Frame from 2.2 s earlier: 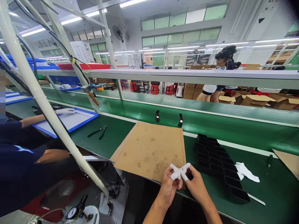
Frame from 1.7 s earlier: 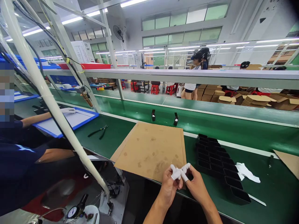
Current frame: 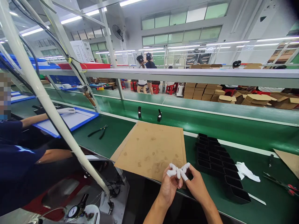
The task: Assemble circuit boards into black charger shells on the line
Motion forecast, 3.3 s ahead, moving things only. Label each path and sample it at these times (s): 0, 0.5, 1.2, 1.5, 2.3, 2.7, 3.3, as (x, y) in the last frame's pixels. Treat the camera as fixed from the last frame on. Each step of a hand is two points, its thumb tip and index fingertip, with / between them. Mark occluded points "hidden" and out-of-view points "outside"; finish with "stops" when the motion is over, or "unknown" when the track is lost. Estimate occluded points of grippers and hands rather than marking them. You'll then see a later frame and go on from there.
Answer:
left hand: (176, 172)/(175, 175) (176, 171)/(175, 176) (177, 172)/(176, 174) (178, 171)/(177, 175) (180, 171)/(177, 175) (180, 170)/(177, 176) (184, 171)/(181, 168)

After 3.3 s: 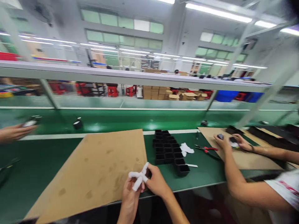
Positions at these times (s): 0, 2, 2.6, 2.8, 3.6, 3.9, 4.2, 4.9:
left hand: (141, 178)/(140, 176) (84, 154)/(102, 164) (115, 140)/(117, 146) (119, 140)/(119, 146) (121, 140)/(118, 148) (123, 142)/(116, 153) (123, 145)/(122, 145) (125, 145)/(117, 154)
right hand: (144, 177)/(144, 177) (151, 165)/(145, 169) (121, 159)/(124, 164) (121, 156)/(124, 161) (121, 154)/(124, 159) (124, 151)/(126, 156) stops

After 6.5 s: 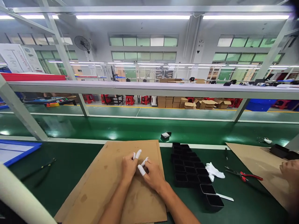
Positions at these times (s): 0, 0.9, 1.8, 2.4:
black charger shell with end cap: (165, 136) (165, 136) (153, 132) (148, 134)
left hand: (137, 154)/(133, 163) (139, 152)/(133, 162) (150, 133)/(148, 131) (149, 138)/(143, 134)

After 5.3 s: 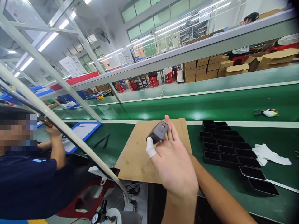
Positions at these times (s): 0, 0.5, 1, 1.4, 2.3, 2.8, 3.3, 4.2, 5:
black charger shell with end cap: (159, 131) (165, 111) (135, 114) stops
circuit board with wired black cap: (270, 113) (270, 113) (270, 113) (270, 113) (270, 113) (270, 113) (270, 113) (270, 113) (187, 110)
left hand: (152, 139)/(155, 126) (169, 113)/(163, 111) (164, 118)/(160, 122) (168, 126)/(165, 131) (170, 129)/(167, 126) (170, 130)/(168, 126) (171, 129)/(168, 127) (173, 125)/(172, 121) (186, 112)/(184, 109)

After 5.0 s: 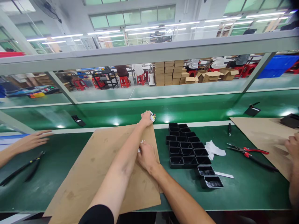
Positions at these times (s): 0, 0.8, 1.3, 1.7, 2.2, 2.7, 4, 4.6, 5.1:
circuit board with wired black cap: (152, 117) (116, 163) (113, 164) (113, 163) (113, 163) (112, 164) (124, 155) (122, 157) (118, 157)
left hand: (155, 117)/(153, 114) (128, 144)/(127, 145) (129, 147)/(130, 144) (128, 146)/(130, 144) (129, 146)/(131, 143) (129, 145)/(131, 143) (137, 152)/(136, 145) (138, 154)/(136, 149) (133, 152)/(134, 146)
right hand: (140, 151)/(138, 152) (129, 154)/(130, 145) (130, 156)/(129, 150) (132, 155)/(130, 148) (131, 156)/(129, 150) (131, 156)/(129, 151) (139, 144)/(139, 144) (135, 148)/(136, 146) (134, 148)/(135, 143)

